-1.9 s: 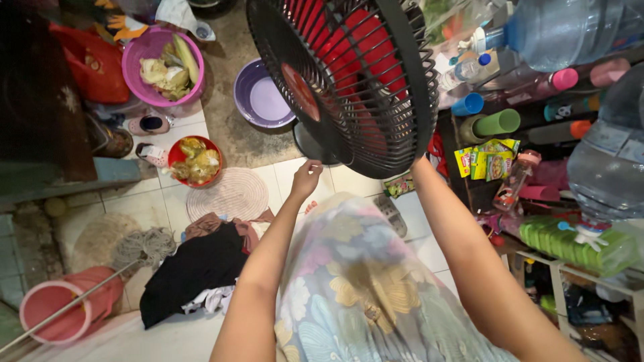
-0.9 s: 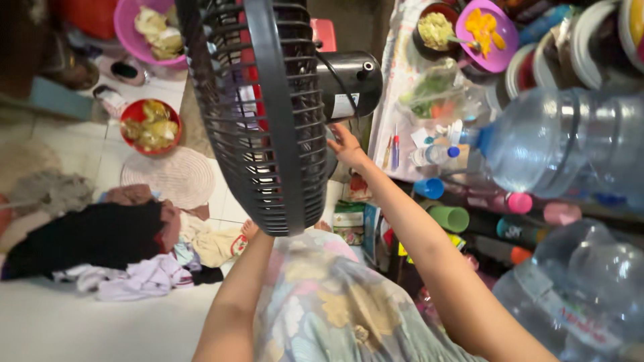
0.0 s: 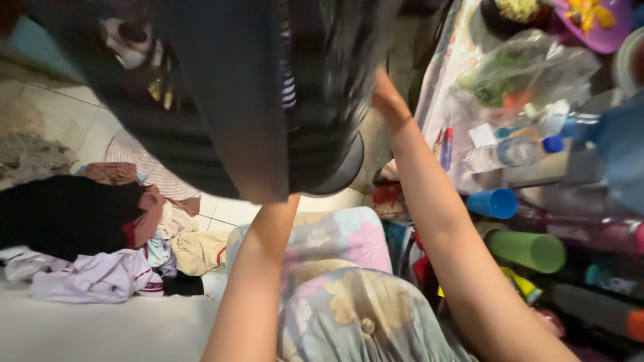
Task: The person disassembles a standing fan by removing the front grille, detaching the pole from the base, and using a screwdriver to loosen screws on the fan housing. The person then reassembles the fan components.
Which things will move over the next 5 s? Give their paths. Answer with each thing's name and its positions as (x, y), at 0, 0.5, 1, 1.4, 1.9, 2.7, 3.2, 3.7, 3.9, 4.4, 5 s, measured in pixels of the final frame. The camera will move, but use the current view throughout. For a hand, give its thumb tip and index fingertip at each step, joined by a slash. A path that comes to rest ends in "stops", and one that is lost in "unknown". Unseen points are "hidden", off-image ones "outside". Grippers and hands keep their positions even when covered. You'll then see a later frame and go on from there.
black fan head with red blades: (221, 80) (279, 38) (268, 25) (258, 14) (378, 42) (367, 41) (419, 51) (457, 34) (466, 15) outside outside
round fan base with black pole: (337, 166) (312, 145) (311, 138) (308, 131) (307, 127) (309, 130) stops
left hand: (313, 134)/(303, 115) (325, 114)/(319, 94) (333, 80)/(319, 65) (331, 66)/(323, 65) (331, 75)/(334, 66) (338, 77)/(334, 75) (341, 79)/(338, 73) (340, 80)/(337, 76) stops
right hand: (349, 75)/(345, 56) (354, 33)/(353, 38) (327, 34)/(333, 20) (311, 21)/(315, 24) (338, 46)/(340, 46) (325, 44)/(330, 41) (323, 44)/(333, 39) (322, 48)/(327, 48) (320, 58)/(325, 51) (320, 49)/(334, 44) (320, 65)/(319, 45)

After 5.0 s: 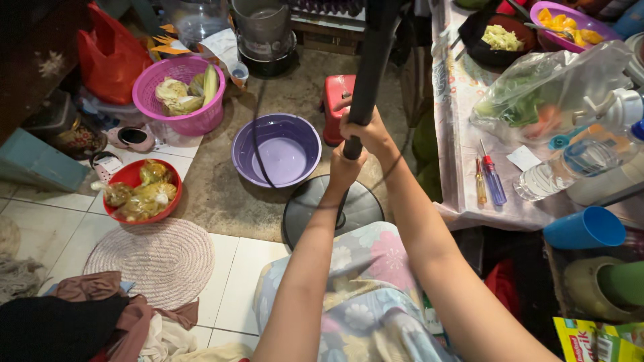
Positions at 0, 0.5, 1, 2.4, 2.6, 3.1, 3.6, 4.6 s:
black fan head with red blades: (380, 20) (386, 28) (253, 41) (412, 76) (413, 69) (520, 36) (536, 45) (364, 26)
left hand: (365, 150)/(360, 147) (369, 153)/(365, 149) (361, 110)/(358, 60) (345, 36)/(351, 36) (362, 49)/(371, 50) (397, 20)/(371, 17) (382, 79)/(395, 77) (363, 64)/(370, 60)
right hand: (345, 129)/(340, 108) (349, 122)/(360, 108) (344, 138)/(343, 114) (331, 149)/(336, 145) (331, 148)/(334, 147) (331, 143)/(332, 146) (329, 155)/(334, 149) (326, 157)/(331, 151)

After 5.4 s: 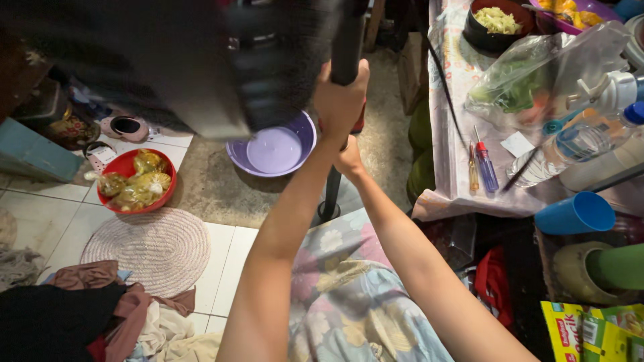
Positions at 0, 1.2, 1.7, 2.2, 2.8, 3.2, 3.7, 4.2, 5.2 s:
black fan head with red blades: (191, 55) (420, 78) (473, 67) (493, 57) (464, 55) (479, 59) (507, 53) (553, 41) (410, 5)
round fan base with black pole: (328, 209) (325, 200) (325, 208) (330, 206) (325, 207) (325, 211) (322, 218) (322, 222) (336, 216)
left hand: (368, 64)/(359, 86) (369, 145)/(361, 135) (364, 157)/(360, 150) (367, 149)/(353, 136) (359, 129)/(347, 131) (363, 140)/(348, 136) (361, 152)/(352, 138) (364, 160)/(361, 153) (373, 153)/(368, 146)
right hand: (326, 144)/(326, 147) (367, 86)/(366, 77) (375, 35)/(378, 36) (402, 11)/(403, 19) (394, 17)/(399, 13) (392, 22)/(401, 11) (366, 53)/(372, 29) (381, 60)/(379, 27) outside

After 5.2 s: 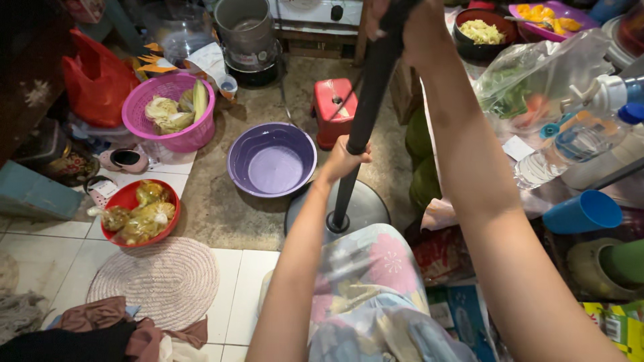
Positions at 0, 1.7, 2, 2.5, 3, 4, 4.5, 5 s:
black fan head with red blades: (397, 15) (390, 40) (316, 52) (247, 110) (180, 234) (108, 333) (113, 330) (103, 339)
round fan base with black pole: (337, 221) (345, 234) stops
left hand: (372, 157)/(366, 151) (300, 151)/(295, 134) (209, 171)/(196, 159) (139, 279)/(70, 274) (110, 355)/(51, 343) outside outside outside
right hand: outside/(388, 4) (389, 19)/(379, 29) (307, 56)/(308, 56) (236, 177)/(235, 169) (220, 265)/(212, 245) (201, 301)/(189, 298) (206, 306)/(195, 301) (232, 303)/(221, 288)

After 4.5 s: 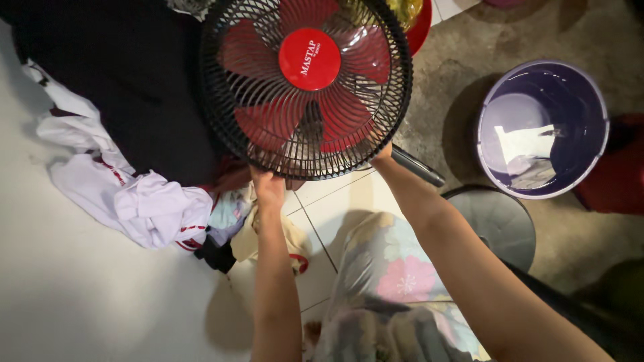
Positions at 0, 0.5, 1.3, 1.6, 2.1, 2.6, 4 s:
black fan head with red blades: (305, 78) (295, 80) (335, 85) stops
round fan base with black pole: (483, 239) (483, 239) (483, 239) (481, 257) (509, 277) (484, 258) (479, 259)
left hand: (272, 176)/(256, 147) (268, 174)/(257, 165) (487, 246)/(491, 221) (513, 286)/(525, 267) (481, 279)/(487, 264) (468, 291)/(488, 266) (448, 289)/(490, 268)
right hand: (356, 137)/(356, 124) (379, 172)/(388, 151) (531, 339)/(559, 344) (562, 318)/(589, 321) (616, 348)/(641, 358) (619, 330)/(636, 353) (582, 335)/(604, 345)

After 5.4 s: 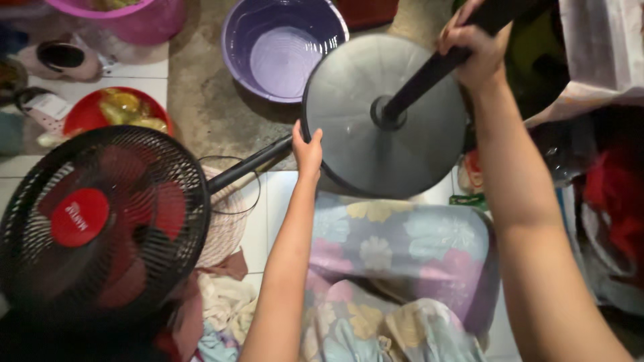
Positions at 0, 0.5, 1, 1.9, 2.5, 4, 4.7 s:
round fan base with black pole: (386, 114) (349, 93) (335, 121) (400, 258) (398, 250) (412, 257) (408, 250)
left hand: (318, 128)/(298, 117) (253, 116)/(230, 96) (360, 141)/(325, 104) (406, 245)/(381, 220) (413, 247)/(389, 223) (429, 259)/(407, 234) (427, 260)/(404, 228)

